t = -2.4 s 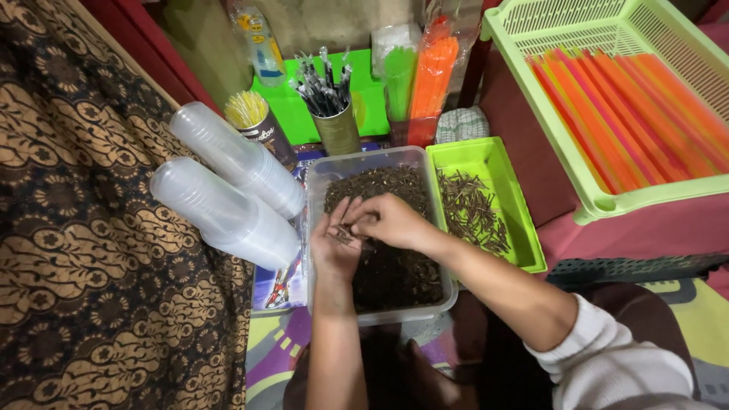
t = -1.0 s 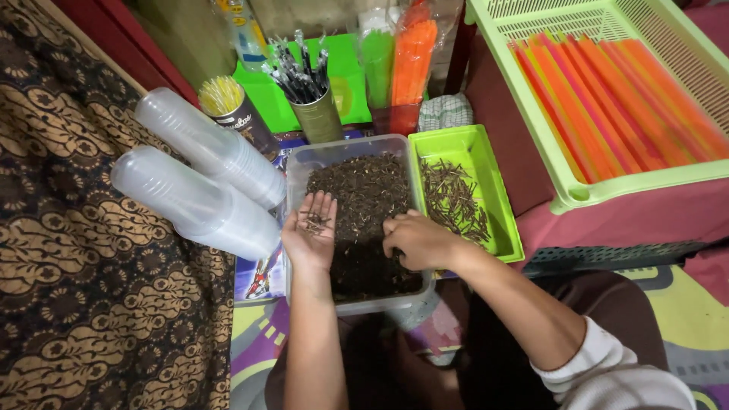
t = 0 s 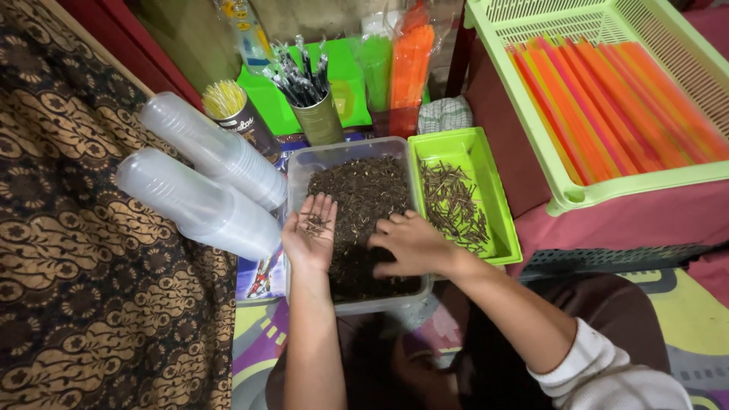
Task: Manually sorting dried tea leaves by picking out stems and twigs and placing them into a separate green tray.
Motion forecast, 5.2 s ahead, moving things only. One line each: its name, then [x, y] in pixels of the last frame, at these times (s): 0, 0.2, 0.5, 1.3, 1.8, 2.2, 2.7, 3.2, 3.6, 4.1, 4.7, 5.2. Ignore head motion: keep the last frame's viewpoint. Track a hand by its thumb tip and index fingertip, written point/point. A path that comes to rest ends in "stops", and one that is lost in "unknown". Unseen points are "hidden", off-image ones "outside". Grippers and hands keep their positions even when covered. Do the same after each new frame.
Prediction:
right hand: [375, 274]/[379, 247] [400, 293]/[373, 254] [393, 264]/[375, 257] [361, 180]/[356, 181] [367, 203]/[355, 205] [389, 247]/[384, 254] [375, 229]/[374, 221] [369, 221]/[370, 217] [363, 217]/[360, 213] [352, 208]/[342, 207] [364, 228]/[363, 225] [359, 233]/[364, 234]

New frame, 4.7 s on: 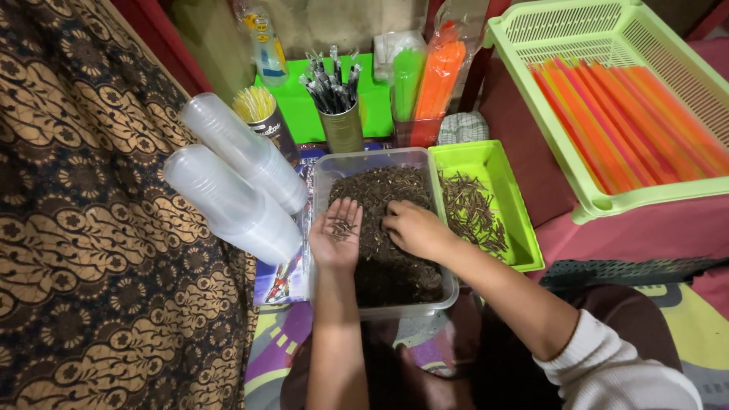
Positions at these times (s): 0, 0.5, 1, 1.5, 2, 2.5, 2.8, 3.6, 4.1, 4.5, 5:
right hand: [393, 232]/[390, 229] [387, 236]/[391, 237] [391, 231]/[377, 226] [386, 223]/[376, 212] [352, 211]/[333, 201] [381, 272]/[372, 218] [395, 257]/[372, 222] [369, 169]/[362, 175] [378, 179]/[376, 177] [408, 196]/[419, 189] [404, 187]/[401, 186]

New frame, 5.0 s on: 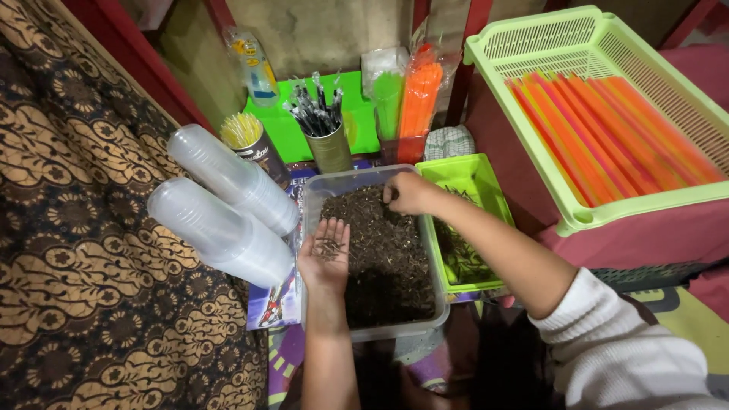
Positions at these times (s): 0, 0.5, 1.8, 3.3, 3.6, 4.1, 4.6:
right hand: [393, 206]/[390, 205] [408, 209]/[416, 209] [374, 212]/[379, 215] [386, 208]/[378, 194] [391, 236]/[368, 203] [369, 205]/[364, 196] [391, 200]/[382, 198]

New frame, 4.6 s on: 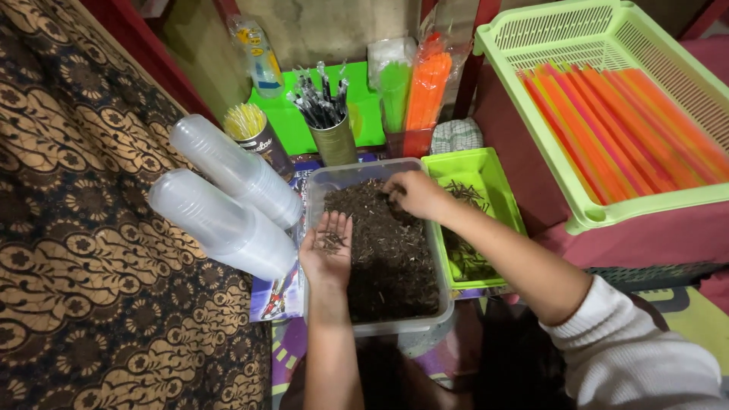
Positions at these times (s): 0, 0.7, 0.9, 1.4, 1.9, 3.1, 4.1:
right hand: [394, 195]/[385, 193] [396, 203]/[389, 202] [399, 214]/[398, 214] [394, 211]/[390, 208] [379, 201]/[365, 197] [368, 193]/[364, 182] [401, 203]/[380, 183]

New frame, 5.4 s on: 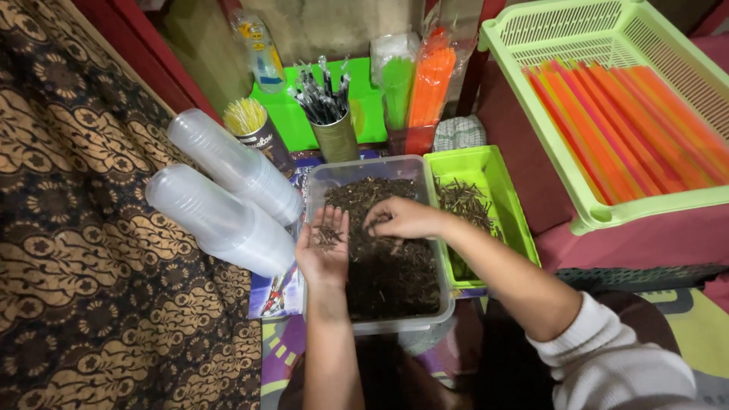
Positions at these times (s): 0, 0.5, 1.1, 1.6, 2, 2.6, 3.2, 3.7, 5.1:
handful of dried tea stems: [327, 236] [325, 237] [328, 238] [330, 239] [330, 240] [330, 240] [333, 241] [356, 242] [325, 246]
left hand: [302, 224]/[319, 211] [300, 226]/[317, 212] [302, 226]/[319, 212] [307, 226]/[325, 213] [308, 226]/[326, 213] [307, 226]/[325, 213] [312, 224]/[331, 210] [344, 220]/[369, 214] [303, 230]/[320, 214]
right hand: [371, 234]/[367, 230] [385, 215]/[373, 205] [380, 246]/[373, 240] [382, 235]/[373, 229] [380, 235]/[375, 226] [388, 255]/[388, 251] [381, 235]/[375, 228] [379, 235]/[371, 235] [383, 223]/[379, 213]

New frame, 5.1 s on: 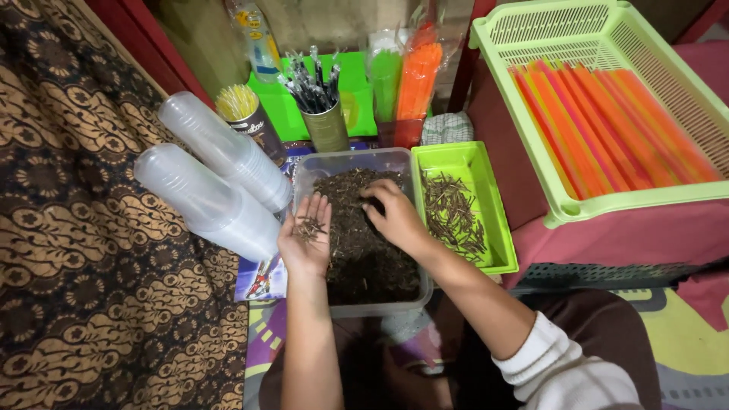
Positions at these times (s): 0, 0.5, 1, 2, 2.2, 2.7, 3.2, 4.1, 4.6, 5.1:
handful of dried tea stems: [309, 229] [306, 239] [305, 238] [313, 239] [313, 238] [315, 236] [319, 238] [313, 237] [313, 238] [333, 242]
left hand: [288, 213]/[305, 198] [283, 223]/[304, 206] [282, 221]/[304, 205] [295, 220]/[318, 205] [295, 219]/[318, 205] [296, 217]/[319, 204] [305, 216]/[329, 205] [298, 218]/[321, 206] [298, 217]/[321, 205] [320, 216]/[341, 218]
right hand: [365, 207]/[362, 197] [363, 247]/[360, 253] [366, 256]/[352, 256] [357, 234]/[347, 233] [360, 229]/[353, 231] [363, 252]/[361, 250] [355, 224]/[350, 228] [366, 286]/[364, 288] [358, 273]/[356, 273] [350, 224]/[339, 219]

